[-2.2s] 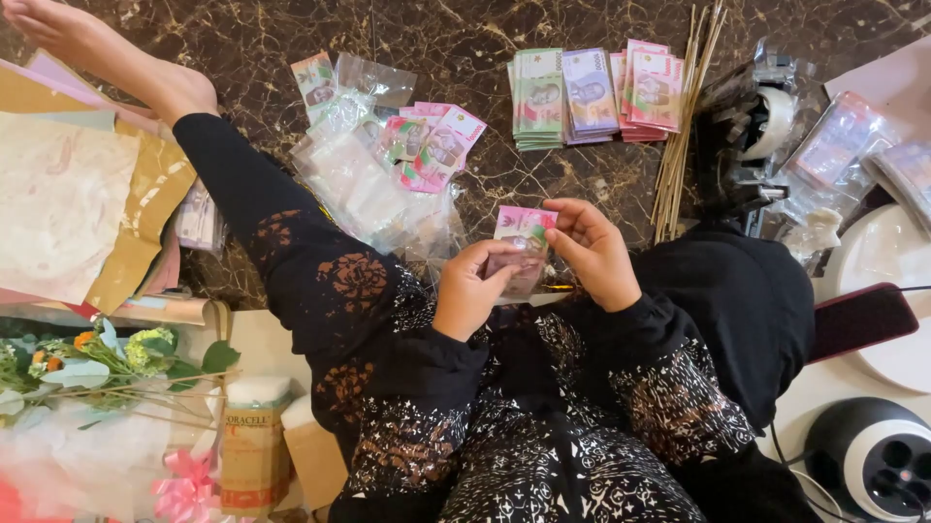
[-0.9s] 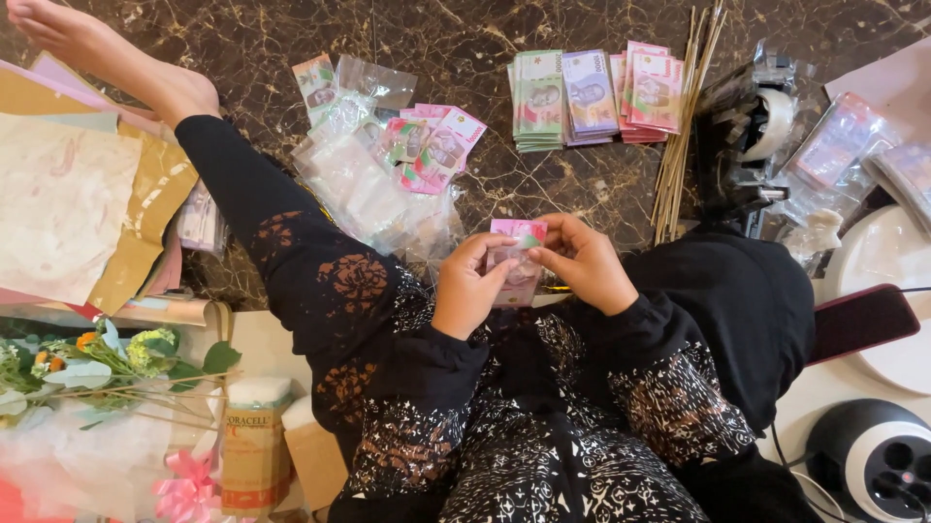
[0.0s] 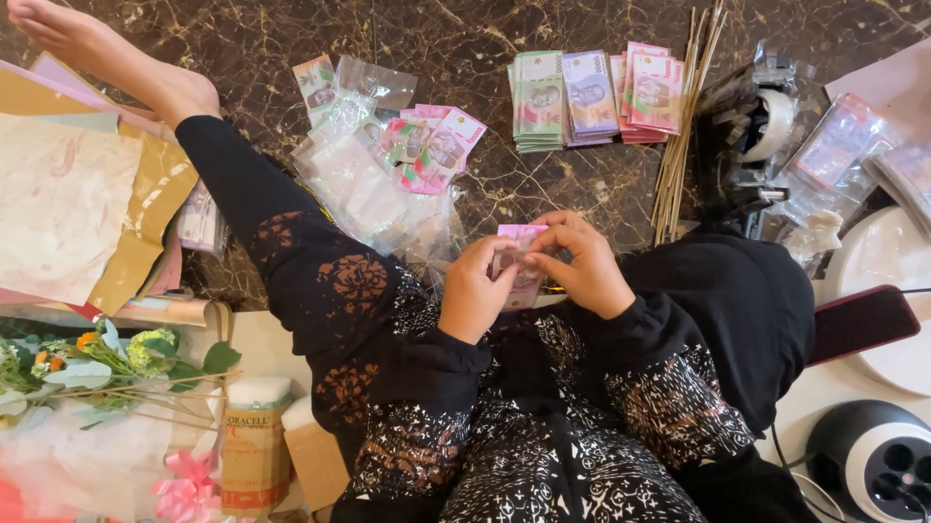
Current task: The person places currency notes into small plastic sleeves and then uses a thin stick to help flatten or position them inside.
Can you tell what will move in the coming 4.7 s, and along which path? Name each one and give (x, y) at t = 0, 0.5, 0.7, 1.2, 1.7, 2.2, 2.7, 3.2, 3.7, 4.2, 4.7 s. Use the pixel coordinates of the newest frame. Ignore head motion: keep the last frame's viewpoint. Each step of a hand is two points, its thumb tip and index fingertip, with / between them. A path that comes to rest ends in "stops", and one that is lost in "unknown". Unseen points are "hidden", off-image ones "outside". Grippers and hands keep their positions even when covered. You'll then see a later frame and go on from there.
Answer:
pink 100000 rupiah banknote: (521, 261) (515, 268) (515, 247) (509, 232) (511, 233) (515, 237) (517, 239) (518, 239) (514, 240) (506, 240) (501, 240)
clear plastic sleeve: (519, 276) (512, 278) (512, 255) (497, 226) (503, 231) (509, 235) (511, 237) (512, 238) (510, 240) (505, 240) (501, 240)
left hand: (519, 264)/(517, 243) (507, 267)/(500, 233) (502, 268)/(506, 223) (495, 233)/(456, 203) (494, 242)/(483, 230) (500, 245)/(489, 226) (500, 246)/(492, 225) (472, 241)/(459, 216) (483, 247)/(472, 230) stops
right hand: (526, 262)/(530, 253) (544, 248)/(532, 257) (540, 261)/(536, 252) (534, 255)/(541, 246) (524, 246)/(538, 244) (525, 246)/(537, 230) (523, 252)/(538, 254) (519, 247)/(530, 239) (524, 250)/(536, 246) (520, 256)/(541, 253) (518, 258)/(531, 242)

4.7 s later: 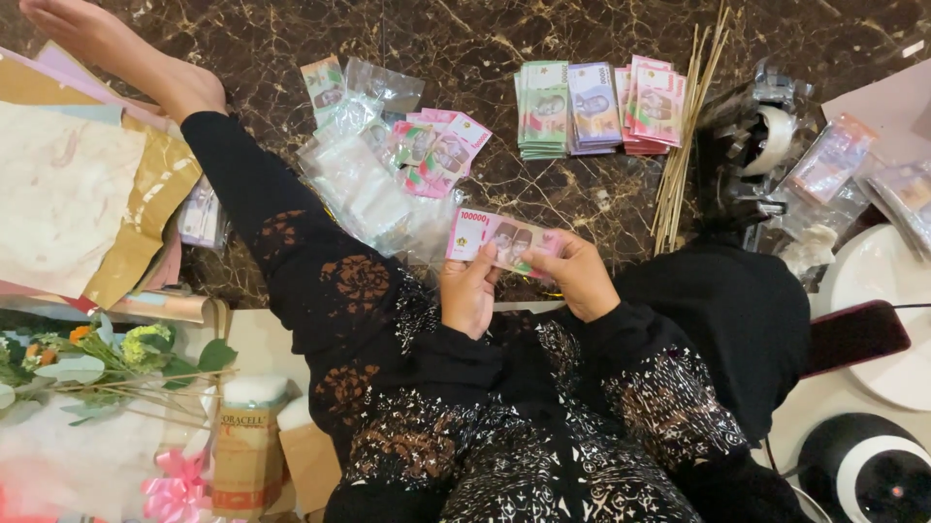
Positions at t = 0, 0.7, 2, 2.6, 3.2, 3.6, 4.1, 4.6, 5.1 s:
left hand: (491, 246)/(482, 230) (492, 248)/(481, 231) (500, 249)/(492, 233) (425, 233)/(428, 215) (479, 244)/(477, 234) (482, 243)/(480, 233) stops
right hand: (522, 261)/(535, 245) (524, 257)/(538, 246) (522, 255)/(535, 246) (539, 247)/(552, 240) (532, 250)/(545, 243) stops

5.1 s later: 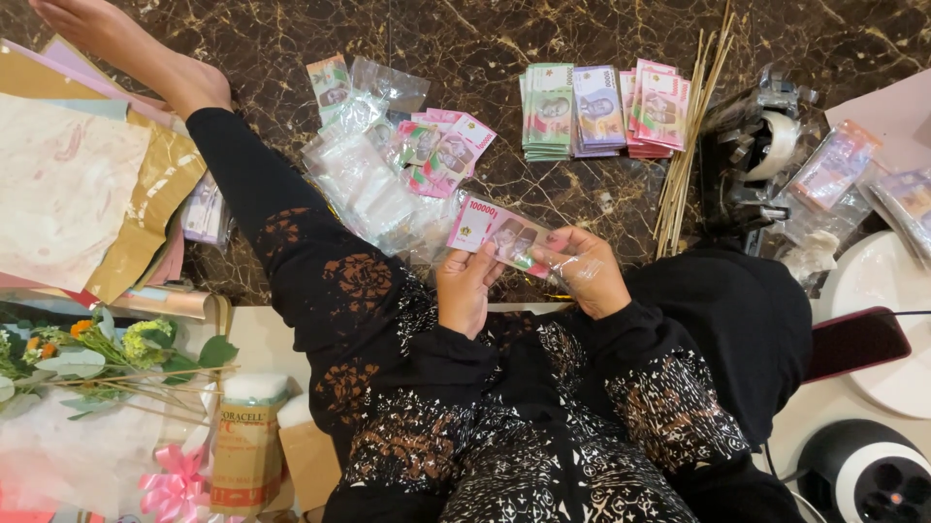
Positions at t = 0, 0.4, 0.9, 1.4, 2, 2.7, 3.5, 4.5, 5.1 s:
pink 100000 rupiah banknote: (505, 237) (508, 227) (498, 228) (495, 225) (532, 227) (553, 228) (531, 263) (530, 273) (536, 250)
clear plastic sleeve: (514, 238) (518, 231) (509, 231) (506, 227) (532, 227) (553, 228) (531, 263) (530, 270) (536, 250)
left hand: (489, 247)/(488, 238) (497, 249)/(477, 243) (510, 254)/(499, 226) (512, 257)/(492, 227) (527, 255)/(524, 218) (519, 257)/(507, 221) (500, 252)/(499, 219) (501, 254)/(511, 240) (514, 267)/(511, 233)
right hand: (535, 252)/(549, 241) (538, 245)/(554, 236) (536, 248)/(543, 235) (552, 243)/(550, 220) (529, 255)/(539, 231) (528, 253)/(529, 236) (540, 264)/(540, 237) (551, 242)/(558, 223) (533, 245)/(541, 243)

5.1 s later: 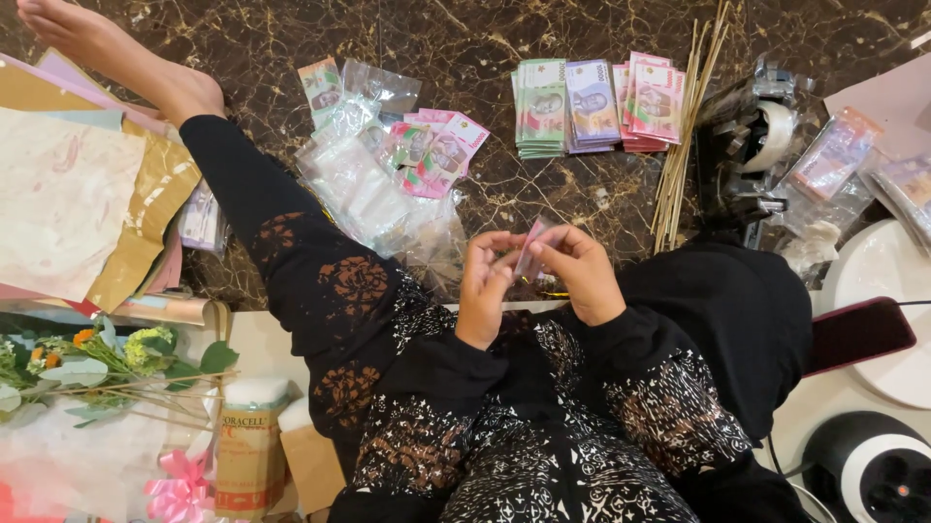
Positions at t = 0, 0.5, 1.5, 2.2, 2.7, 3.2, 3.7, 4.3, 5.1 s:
pink 100000 rupiah banknote: (531, 250) (534, 251) (536, 246) (529, 259) (536, 285) (523, 232) (573, 230) (561, 224) (535, 228)
clear plastic sleeve: (531, 250) (534, 251) (536, 246) (529, 259) (536, 285) (523, 232) (573, 230) (561, 222) (535, 228)
left hand: (509, 267)/(505, 233) (512, 256)/(524, 236) (513, 272)/(503, 220) (520, 276)/(510, 225) (507, 294)/(509, 242) (485, 262)/(469, 211) (536, 270)/(511, 222) (527, 266)/(497, 217) (505, 259)/(491, 226)
right hand: (528, 244)/(536, 242) (523, 253)/(529, 242) (541, 246)/(549, 235) (530, 260)/(543, 221) (537, 287)/(529, 243) (561, 237)/(587, 180) (547, 247)/(548, 221) (569, 217)/(543, 224) (524, 271)/(526, 250)

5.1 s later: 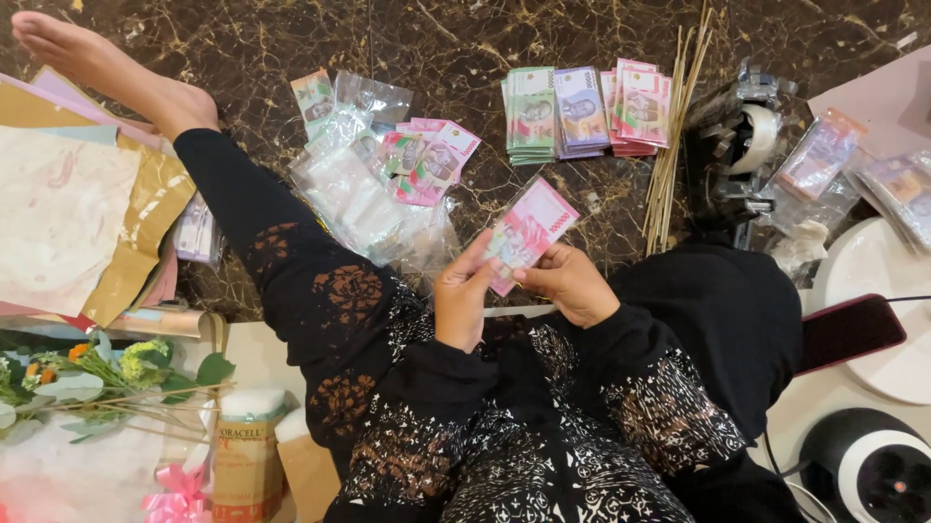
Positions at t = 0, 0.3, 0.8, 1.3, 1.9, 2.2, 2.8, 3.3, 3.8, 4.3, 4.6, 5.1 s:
pink 100000 rupiah banknote: (525, 234) (470, 214) (496, 232) (493, 235) (485, 233) (489, 234) (477, 240) (491, 249) (494, 248) (498, 247) (502, 261) (500, 264)
clear plastic sleeve: (525, 234) (470, 214) (496, 232) (493, 234) (485, 232) (489, 233) (477, 238) (491, 248) (494, 247) (498, 247) (502, 260) (500, 262)
left hand: (497, 265)/(482, 233) (478, 256)/(442, 218) (500, 256)/(438, 240) (452, 249)/(453, 252) (521, 263)/(514, 254) (515, 268)/(510, 259) (482, 246)/(477, 239) (441, 245)/(439, 239) (443, 245)/(441, 237) (448, 252)/(446, 245) stops
right hand: (515, 277)/(518, 256) (519, 262)/(528, 229) (526, 255)/(531, 240) (538, 245)/(542, 233) (530, 249)/(534, 242) (548, 240)/(550, 230) (520, 256)/(526, 247) (530, 256)/(538, 242) (542, 258)/(542, 245) (531, 254)/(535, 229) (540, 253)/(542, 236) (544, 246)/(545, 232)

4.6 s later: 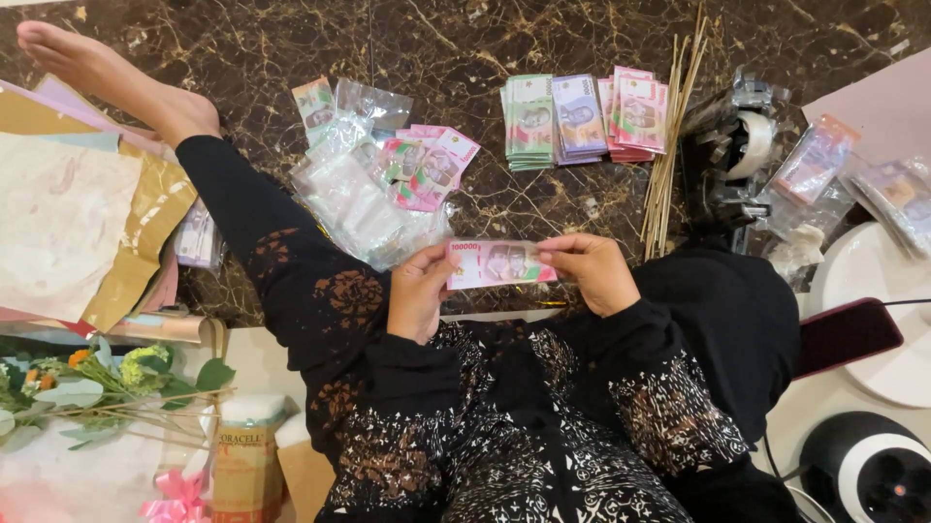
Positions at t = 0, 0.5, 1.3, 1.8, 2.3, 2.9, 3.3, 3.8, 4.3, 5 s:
pink 100000 rupiah banknote: (500, 264) (498, 267) (502, 275) (539, 193) (645, 115) (649, 113) (637, 113) stops
clear plastic sleeve: (500, 263) (498, 266) (502, 274) (539, 193) (645, 115) (649, 113) (637, 113) stops
clear plastic sleeve: hidden hidden hidden hidden hidden (432, 243) (432, 243) (437, 264) (462, 249) (517, 233)
left hand: (456, 257)/(452, 249) (451, 259)/(448, 249) (447, 258)/(449, 250) (412, 243)/(416, 232) (425, 244)/(426, 233) (429, 243)/(430, 232) (430, 250)/(432, 241) (418, 257)/(417, 243) (435, 260)/(436, 249) (466, 252)/(476, 241)
right hand: (538, 256)/(540, 240) (542, 250)/(543, 235) (541, 254)/(542, 240) (594, 205)/(594, 188) (662, 153)/(674, 148) (660, 145)/(675, 150) (509, 243)/(510, 231) (461, 297)/(476, 265) (476, 272)/(478, 257) (519, 269)/(525, 244)

